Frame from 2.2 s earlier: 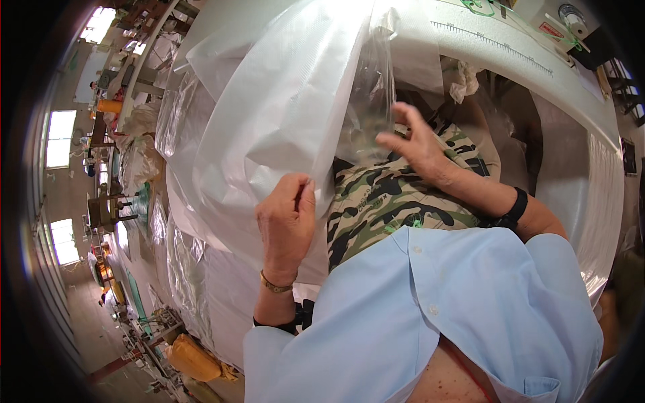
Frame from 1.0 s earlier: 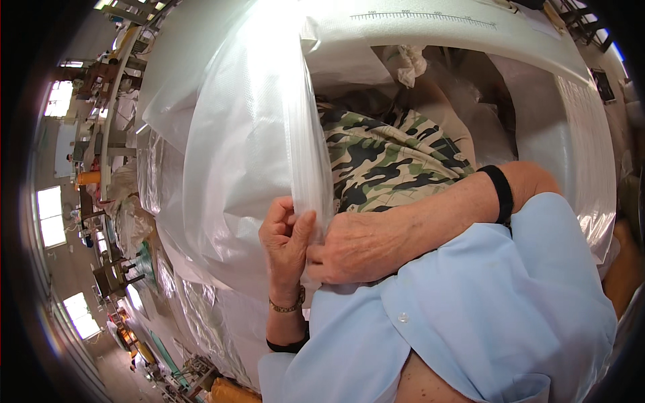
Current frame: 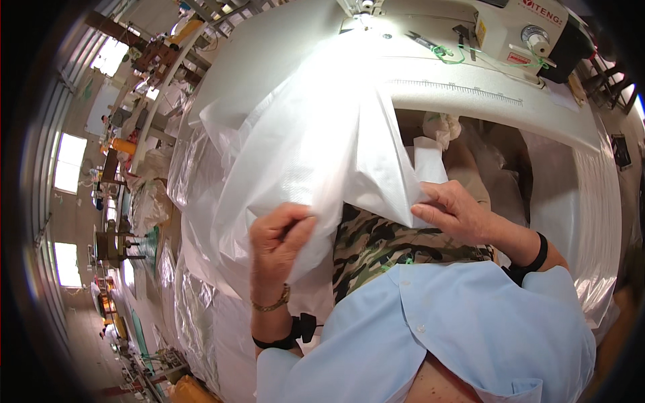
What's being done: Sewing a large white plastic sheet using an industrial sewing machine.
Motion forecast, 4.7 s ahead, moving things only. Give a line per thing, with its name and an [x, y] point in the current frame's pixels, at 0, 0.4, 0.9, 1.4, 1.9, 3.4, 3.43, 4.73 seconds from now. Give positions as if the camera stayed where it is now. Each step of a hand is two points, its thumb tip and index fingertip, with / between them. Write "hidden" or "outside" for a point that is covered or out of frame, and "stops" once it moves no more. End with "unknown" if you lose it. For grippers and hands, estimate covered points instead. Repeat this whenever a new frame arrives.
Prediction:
large white plastic sheet with clear liner: [292, 146] [300, 167] [296, 166] [273, 110] [265, 150] [283, 182] [283, 181] [289, 141]
left hand: [309, 219]/[310, 216] [362, 235]/[363, 233] [342, 231]/[344, 236] [230, 173]/[234, 151] [320, 232]/[319, 230] [336, 225]/[331, 205] [336, 225]/[332, 205] [341, 225]/[345, 208]
right hand: [414, 208]/[422, 211] [372, 272]/[381, 262] [363, 277]/[365, 261] [253, 211]/[232, 192] [342, 205]/[337, 201] [346, 194]/[349, 181] [345, 193]/[349, 180] [359, 90]/[362, 68]

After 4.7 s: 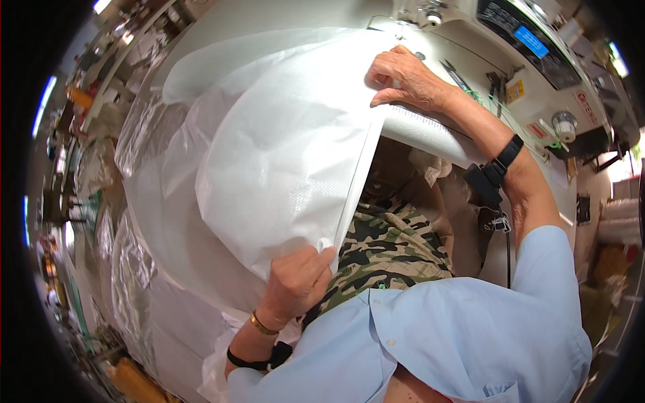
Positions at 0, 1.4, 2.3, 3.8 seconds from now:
large white plastic sheet with clear liner: [277, 151] [271, 95] [277, 105] [254, 128]
left hand: [324, 264]/[333, 249] [375, 121]/[371, 127] [398, 121]/[400, 98] [289, 225]/[286, 226]
right hand: [374, 109]/[382, 83] [384, 96]/[391, 61] [399, 76]/[406, 62] [340, 144]/[333, 132]

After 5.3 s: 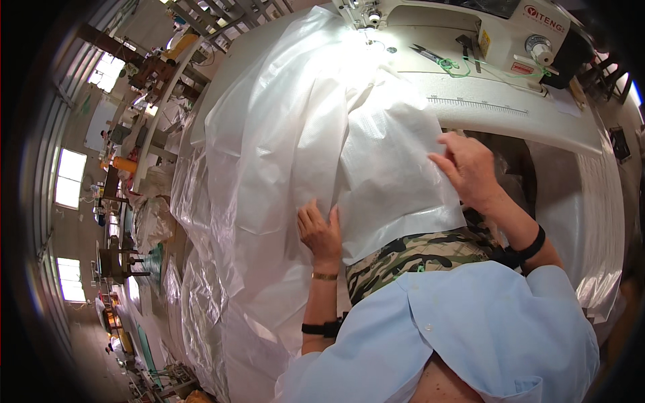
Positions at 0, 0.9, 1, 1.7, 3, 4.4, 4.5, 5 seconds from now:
large white plastic sheet with clear liner: [307, 161] [287, 172] [287, 174] [292, 182] [328, 199] [311, 239] [311, 241] [321, 237]
left hand: [329, 210]/[320, 203] [180, 232]/[183, 210] [180, 231]/[183, 208] [194, 208]/[198, 198] [350, 282]/[348, 277] [332, 276]/[326, 278] [334, 279]/[328, 282] [365, 297]/[363, 295]
right hand: [433, 166]/[443, 155] [287, 249]/[268, 252] [285, 249]/[267, 252] [325, 234]/[320, 234] [382, 285]/[393, 277] [374, 298]/[370, 293] [382, 311]/[384, 310] [378, 323]/[376, 313]

